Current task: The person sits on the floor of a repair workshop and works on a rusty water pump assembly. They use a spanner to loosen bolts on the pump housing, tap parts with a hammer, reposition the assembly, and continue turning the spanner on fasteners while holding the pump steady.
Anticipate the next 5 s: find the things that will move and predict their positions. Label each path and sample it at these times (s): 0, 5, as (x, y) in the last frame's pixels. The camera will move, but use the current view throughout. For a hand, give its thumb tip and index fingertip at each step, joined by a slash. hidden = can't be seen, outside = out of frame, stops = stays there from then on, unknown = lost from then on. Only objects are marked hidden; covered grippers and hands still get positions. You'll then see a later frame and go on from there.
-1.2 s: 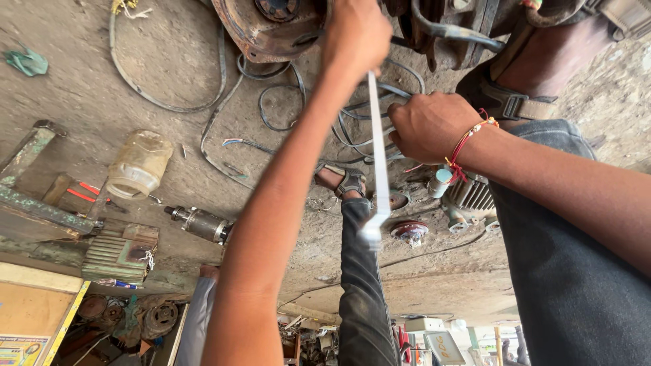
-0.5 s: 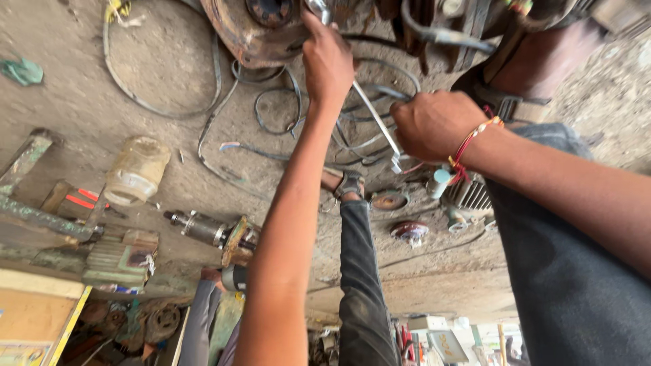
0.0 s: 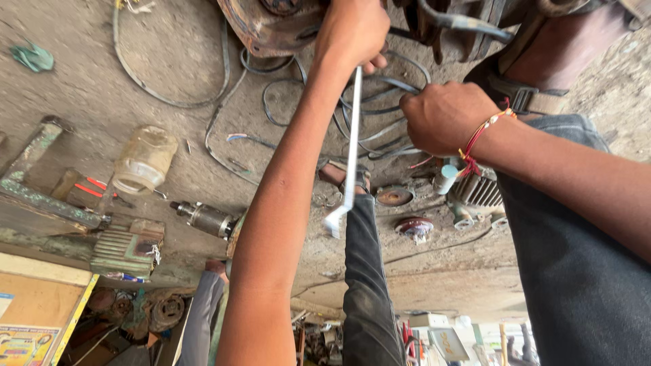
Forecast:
right hand: (417, 123)/(424, 115) (416, 102)/(425, 94)

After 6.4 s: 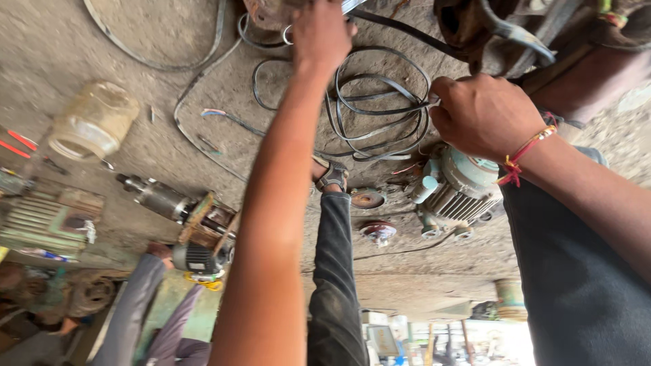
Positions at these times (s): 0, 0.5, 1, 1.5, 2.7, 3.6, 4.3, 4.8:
long silver ring spanner: (341, 10) (330, 95) (261, 106) (261, 106) (261, 106) (261, 106) (261, 106) hidden
left hand: (342, 13)/(335, 7) (320, 135)/(308, 141) (306, 197)/(295, 185) (283, 297)/(284, 299) outside unknown
right hand: (438, 108)/(446, 103) (451, 91)/(458, 78) (567, 130)/(573, 118) (485, 324)/(484, 326) (342, 276)/(345, 262) (287, 127)/(269, 104) unknown

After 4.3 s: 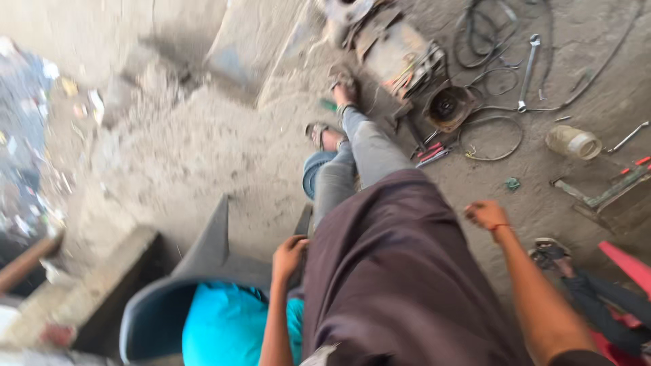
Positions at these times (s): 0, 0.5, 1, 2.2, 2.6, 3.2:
left hand: (303, 239)/(304, 237) (263, 202)/(246, 212) (228, 205)/(212, 205) (385, 37)/(391, 29) (395, 46)/(404, 31) (396, 45)/(405, 32)
right hand: (462, 202)/(462, 205) (388, 159)/(397, 169) (331, 254)/(330, 265) unknown

